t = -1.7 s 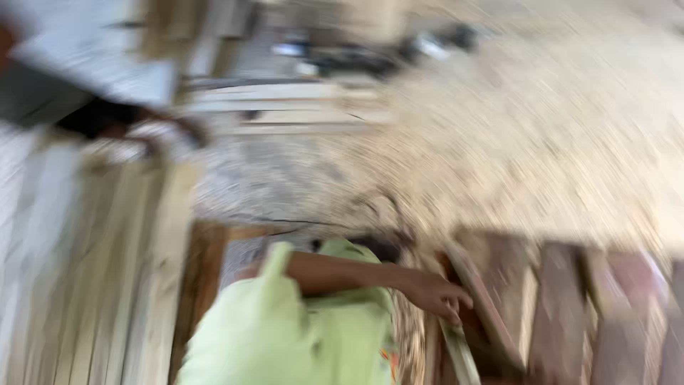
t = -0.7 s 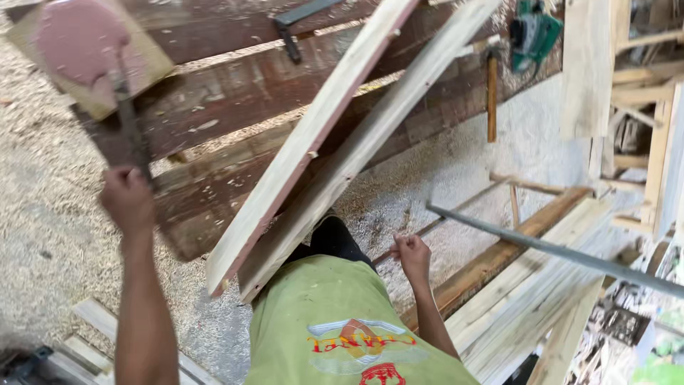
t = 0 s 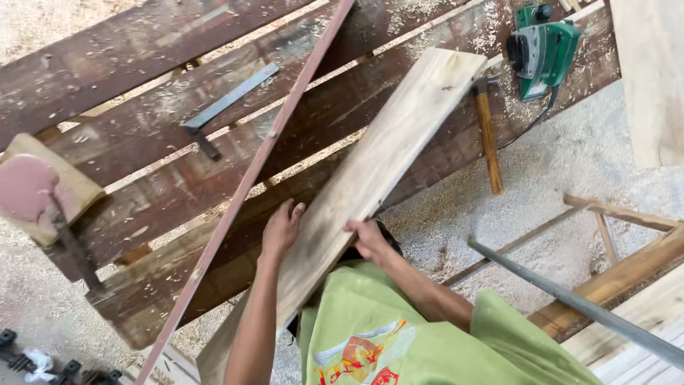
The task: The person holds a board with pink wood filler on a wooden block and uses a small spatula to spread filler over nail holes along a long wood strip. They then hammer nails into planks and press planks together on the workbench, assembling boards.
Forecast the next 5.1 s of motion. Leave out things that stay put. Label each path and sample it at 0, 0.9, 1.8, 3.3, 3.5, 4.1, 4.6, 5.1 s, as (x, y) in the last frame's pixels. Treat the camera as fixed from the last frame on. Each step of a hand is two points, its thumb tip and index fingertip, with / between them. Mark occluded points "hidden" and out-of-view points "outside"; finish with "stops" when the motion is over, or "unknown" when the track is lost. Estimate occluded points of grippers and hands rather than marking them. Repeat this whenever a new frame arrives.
wide wooden plank: (347, 203) (304, 133) (169, 63) (230, 110) (223, 118) (234, 179) (139, 229) (116, 259)
claw hammer with wooden handle: (487, 134) (487, 134) (372, 149) (351, 167) (344, 201) (331, 214) (354, 181) (374, 166)
left hand: (301, 201)/(291, 194) (231, 245)/(225, 246) (97, 180)/(59, 221) (185, 183)/(135, 198) (185, 185)/(135, 204) (203, 216)/(155, 235) (109, 336)/(59, 384) outside
right hand: (344, 222)/(344, 211) (395, 183)/(394, 180) (366, 156)/(367, 151) (332, 156)/(331, 166) (317, 193)/(321, 202) (304, 217)/(315, 226) (354, 193)/(363, 192) (269, 159)/(278, 150)

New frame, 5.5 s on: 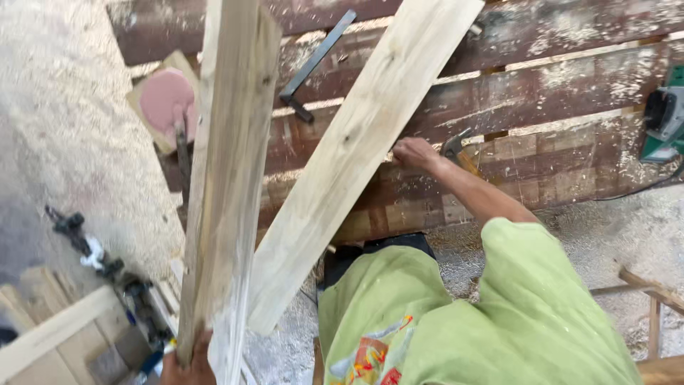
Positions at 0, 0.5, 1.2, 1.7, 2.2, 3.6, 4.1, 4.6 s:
wide wooden plank: (228, 214) (187, 202) (263, 117) (244, 130) (228, 119) (318, 106) (324, 89) (340, 103)
narrow plank with pink edge and dowels: (358, 150) (365, 144) (377, 128) (368, 141) (381, 139) (389, 142) (423, 135) (466, 125)
left hand: (206, 329)/(192, 345) (181, 316)/(164, 335) (207, 226)/(166, 250) (193, 239)/(158, 264) (202, 247)/(166, 270) (264, 204)/(224, 222) (267, 202)/(230, 217) (282, 211)/(248, 221)
right hand: (390, 154)/(399, 153) (361, 135)/(370, 134) (340, 101)/(353, 78) (375, 122)/(371, 113) (381, 118)/(381, 108) (387, 113)/(383, 105) unknown

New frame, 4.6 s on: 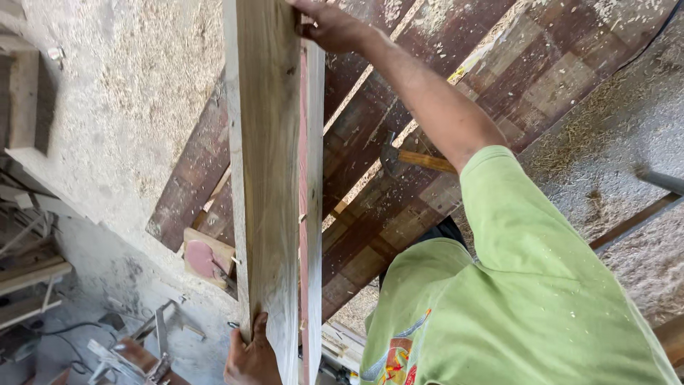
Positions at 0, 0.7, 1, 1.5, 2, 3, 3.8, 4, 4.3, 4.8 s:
wide wooden plank: (267, 203) (263, 207) (259, 208) (263, 213) (272, 220) (281, 257) (287, 271) (292, 290) (289, 286) (289, 264)
narrow plank with pink edge and dowels: (312, 198) (313, 201) (313, 201) (313, 206) (305, 227) (305, 227) (293, 282) (294, 283) (294, 277) (295, 264)
claw hammer with wooden handle: (430, 161) (430, 161) (430, 161) (430, 161) (430, 161) (496, 22) (418, 3) (431, 7) (427, 9) (357, 50)
left hand: (267, 316)/(251, 337) (267, 313)/(251, 336) (266, 316)/(248, 337) (270, 315)/(251, 337) (274, 315)/(256, 337) (283, 314)/(269, 334) (292, 299)/(277, 322) (301, 295)/(287, 320) (299, 288)/(287, 312) (297, 280)/(278, 282)
right hand: (288, 26)/(271, 5) (291, 17)/(288, 21) (283, 19)/(279, 24) (288, 27)/(290, 28) unknown

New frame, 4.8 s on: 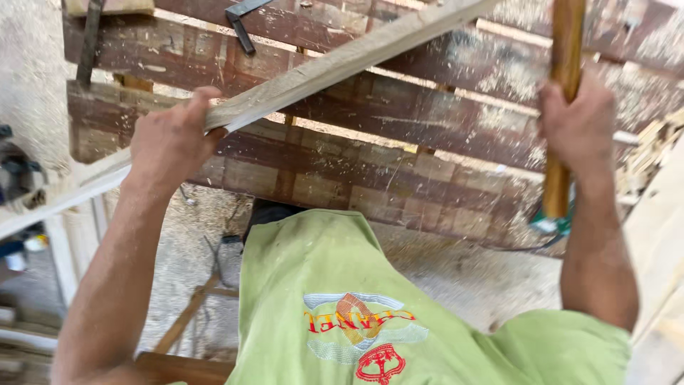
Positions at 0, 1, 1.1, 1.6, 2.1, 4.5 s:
wide wooden plank: (240, 109) (241, 110) (237, 109) (172, 137) (144, 143) (167, 129)
narrow plank with pink edge and dowels: (248, 118) (260, 113) (257, 112) (169, 156) (173, 157) (198, 139)
claw hammer with wooden handle: (563, 96) (396, 137) (419, 114) (349, 160) (111, 349) (130, 251)
left hand: (228, 130)/(207, 107) (221, 110)/(220, 101) (222, 108)/(222, 100) (198, 135)/(198, 91) (24, 197)/(15, 186) (64, 183)/(66, 172)
right hand: (545, 81)/(550, 90) (411, 152)/(422, 154) (433, 147)/(442, 150) (365, 163)/(377, 172) (152, 321)/(201, 286) (180, 244)/(205, 246)

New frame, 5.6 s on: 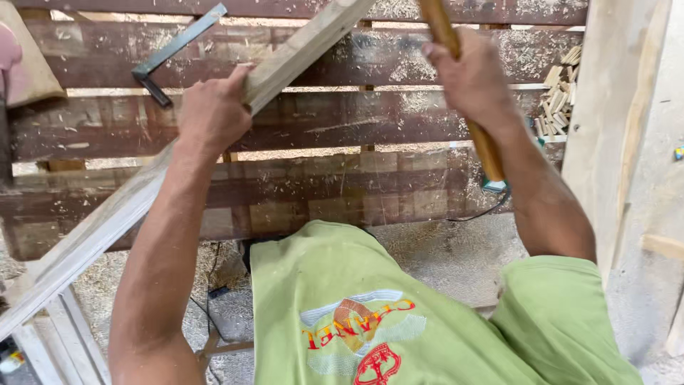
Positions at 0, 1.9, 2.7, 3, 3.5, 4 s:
wide wooden plank: (182, 160) (243, 164) (140, 108) (134, 150) (168, 167) (188, 180)
narrow plank with pink edge and dowels: (134, 219) (228, 151) (185, 153) (169, 194) (168, 226) (193, 236)
claw hammer with wooden handle: (460, 75) (448, 112) (404, 193) (402, 231) (426, 243) (414, 201)
left hand: (236, 103)/(241, 78) (185, 191)/(174, 175) (179, 112)/(134, 83) (209, 89)/(173, 84) (277, 127)/(252, 120) (268, 133)/(246, 132)
right hand: (442, 54)/(449, 53) (445, 107)/(434, 125) (397, 182)/(398, 195) (393, 240)/(393, 253) (410, 252)/(411, 258) (406, 216)/(409, 226)

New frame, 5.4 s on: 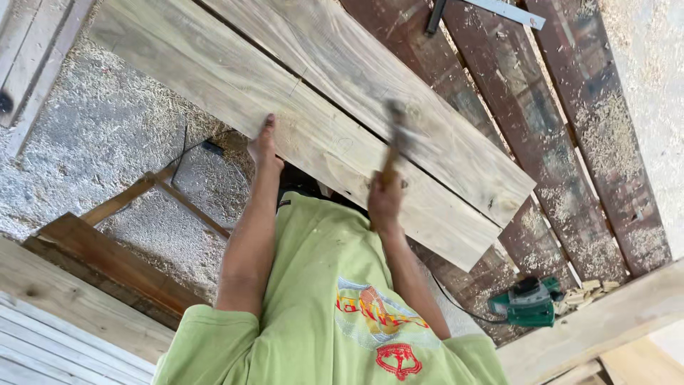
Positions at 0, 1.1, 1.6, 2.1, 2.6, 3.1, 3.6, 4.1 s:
wide wooden plank: (358, 96) (363, 81) (359, 78) (375, 95) (402, 112) (467, 126) (466, 129) (476, 129)
narrow plank with pink edge and dowels: (299, 134) (298, 125) (308, 130) (323, 148) (366, 171) (433, 178) (444, 178) (453, 174)
claw hammer with wooden handle: (389, 166) (345, 139) (361, 159) (420, 221) (471, 236) (505, 262) (447, 214) (441, 221)
left hand: (275, 105)/(270, 121) (274, 91)/(271, 104) (279, 102)/(276, 113) (291, 111)/(289, 111) (325, 156)/(321, 148) (468, 117)/(470, 88) (455, 118)/(460, 97) (466, 119)/(479, 95)
right hand: (369, 170)/(378, 172) (339, 149)/(353, 154) (354, 171)/(366, 176) (412, 220)/(413, 228) (463, 235)/(465, 241) (502, 255)/(491, 259) (444, 218)/(449, 220) (437, 218)/(440, 221)

